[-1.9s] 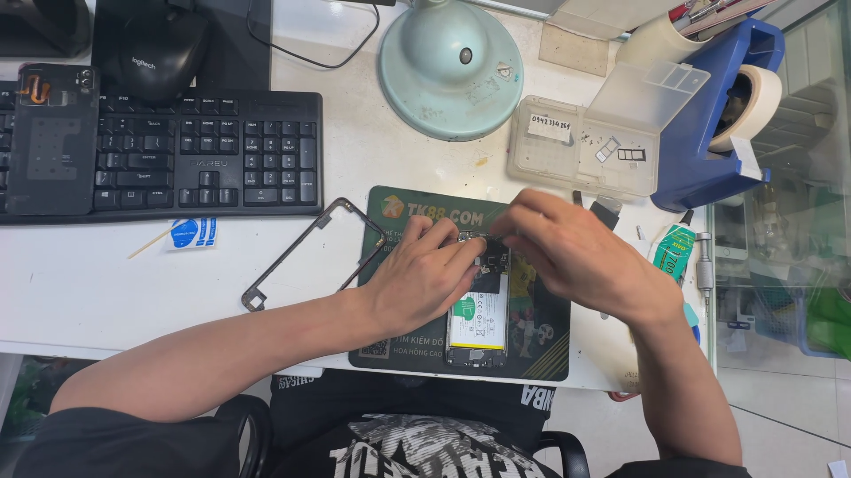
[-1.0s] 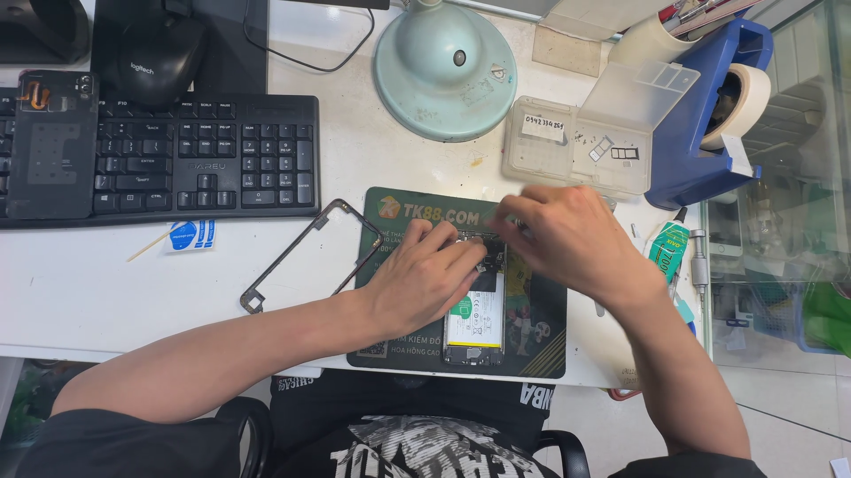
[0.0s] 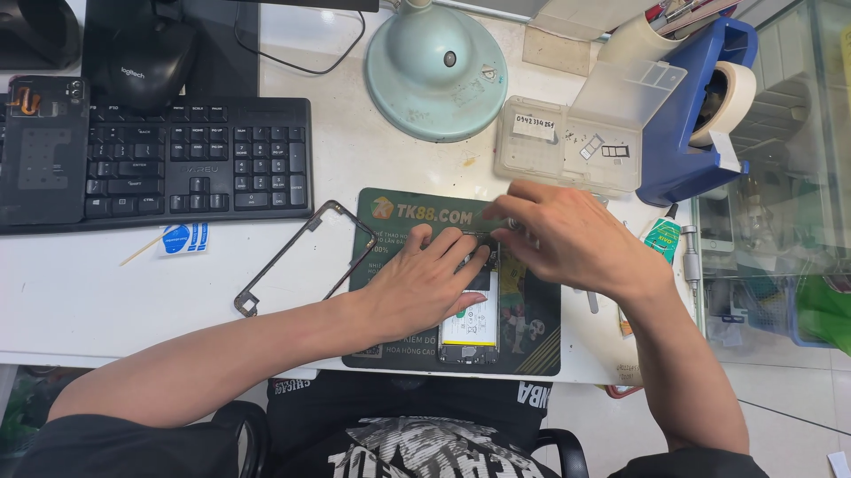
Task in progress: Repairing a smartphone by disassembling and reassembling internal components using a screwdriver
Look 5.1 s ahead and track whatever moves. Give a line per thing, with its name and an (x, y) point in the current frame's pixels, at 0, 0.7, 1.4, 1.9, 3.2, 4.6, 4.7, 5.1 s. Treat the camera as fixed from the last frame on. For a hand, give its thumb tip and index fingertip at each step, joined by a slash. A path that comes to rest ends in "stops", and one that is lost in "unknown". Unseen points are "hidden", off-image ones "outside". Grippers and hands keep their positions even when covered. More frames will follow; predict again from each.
silver precision screwdriver: (508, 224) (502, 222) (704, 140) (672, 136) (523, 207) (483, 217) (481, 216) hidden
left hand: (481, 294)/(479, 255) (456, 255)/(464, 223) (437, 224)/(444, 217) (437, 223)/(439, 217) (463, 234)/(466, 230) (429, 232)/(435, 230) stops
right hand: (499, 232)/(495, 223) (496, 234)/(486, 206) (686, 133)/(723, 116) (661, 132)/(681, 116) (523, 202)/(538, 175) (479, 218)/(484, 177) (477, 220)/(479, 180) (473, 243)/(447, 245)

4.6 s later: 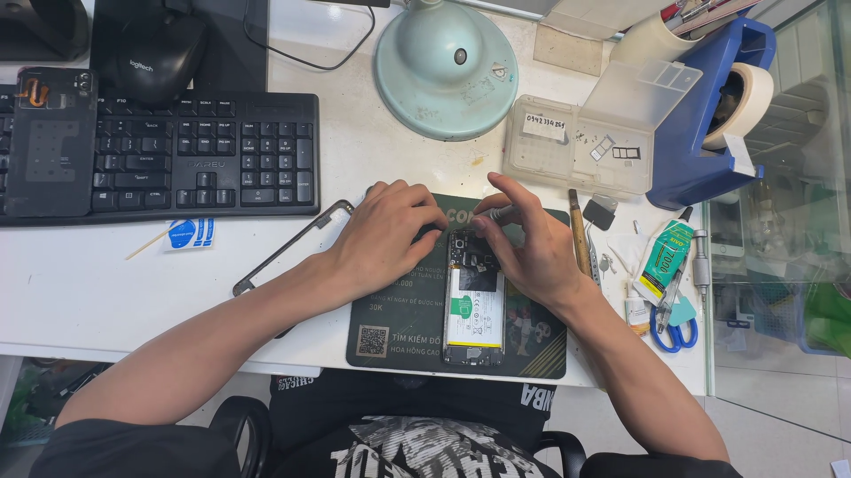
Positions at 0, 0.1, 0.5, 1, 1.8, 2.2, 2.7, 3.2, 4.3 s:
silver precision screwdriver: (489, 216) (487, 216) hidden hidden (459, 217) (463, 218) (467, 220) (690, 121) (521, 190)
left hand: (434, 231)/(440, 229) (434, 231)/(440, 229) (435, 234)/(439, 230) (437, 234)/(436, 233) (438, 235)/(444, 226) (440, 235)/(438, 231) (441, 235)/(442, 229) (444, 237)/(451, 227) (463, 225)/(464, 216)
right hand: (486, 217)/(492, 176) (483, 219)/(487, 179) (479, 242)/(453, 244) (463, 235)/(448, 232) (458, 225)/(460, 215) (462, 223)/(464, 218) (464, 230)/(447, 207) (680, 114)/(714, 90) (515, 195)/(538, 146)

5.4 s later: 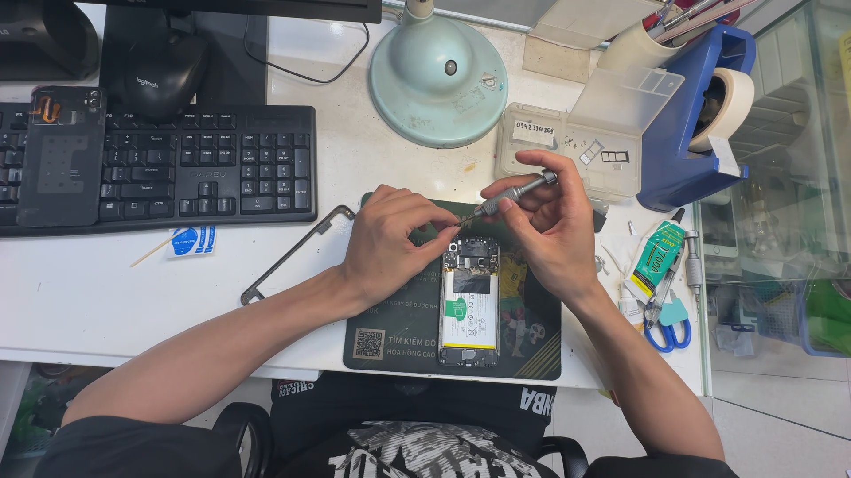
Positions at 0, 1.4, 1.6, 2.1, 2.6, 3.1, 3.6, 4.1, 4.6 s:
silver precision screwdriver: (509, 197) (484, 232) (473, 243) (469, 245) hidden hidden hidden hidden hidden
left hand: (452, 228)/(456, 223) (436, 235)/(438, 218) (441, 242)/(439, 220) (442, 243)/(440, 221) (440, 244)/(437, 221) (438, 246)/(434, 227) (433, 249)/(438, 225) (438, 245)/(438, 225) (440, 249)/(436, 224)
right hand: (502, 204)/(520, 157) (485, 245)/(484, 195) (473, 252)/(458, 209) (469, 257)/(448, 222) (459, 262)/(448, 265) (446, 270)/(428, 258) (447, 261)/(433, 256) (450, 255)/(453, 255) (448, 252)/(449, 254)

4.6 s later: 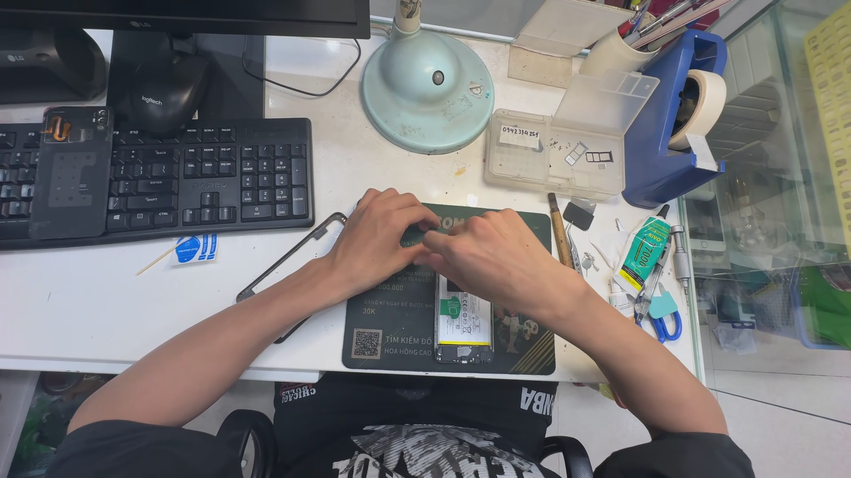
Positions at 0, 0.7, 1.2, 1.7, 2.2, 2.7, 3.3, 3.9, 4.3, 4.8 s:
silver precision screwdriver: hidden hidden (538, 181) (666, 165) (565, 182) (533, 225) (564, 253) stops
black phone mid-frame: (302, 271) (302, 271) (302, 271) (302, 271) (302, 271) (302, 271) (302, 271) (302, 271) (319, 271) (371, 290)
left hand: (437, 250)/(432, 226) (434, 249)/(435, 228) (441, 249)/(437, 227) (444, 250)/(450, 226) (446, 255)/(450, 234) (448, 255)/(453, 232) (447, 255)/(452, 232) (420, 211)/(427, 171) (349, 312)/(295, 239) (363, 315)/(371, 260)
right hand: (443, 251)/(444, 253) (435, 259)/(429, 246) (513, 191)/(546, 150) (682, 139)/(688, 103) (561, 194)/(555, 173) (528, 230)/(522, 209) (585, 199)/(581, 182) (609, 168)/(606, 166) (571, 195)/(571, 186) (562, 202)/(559, 194)

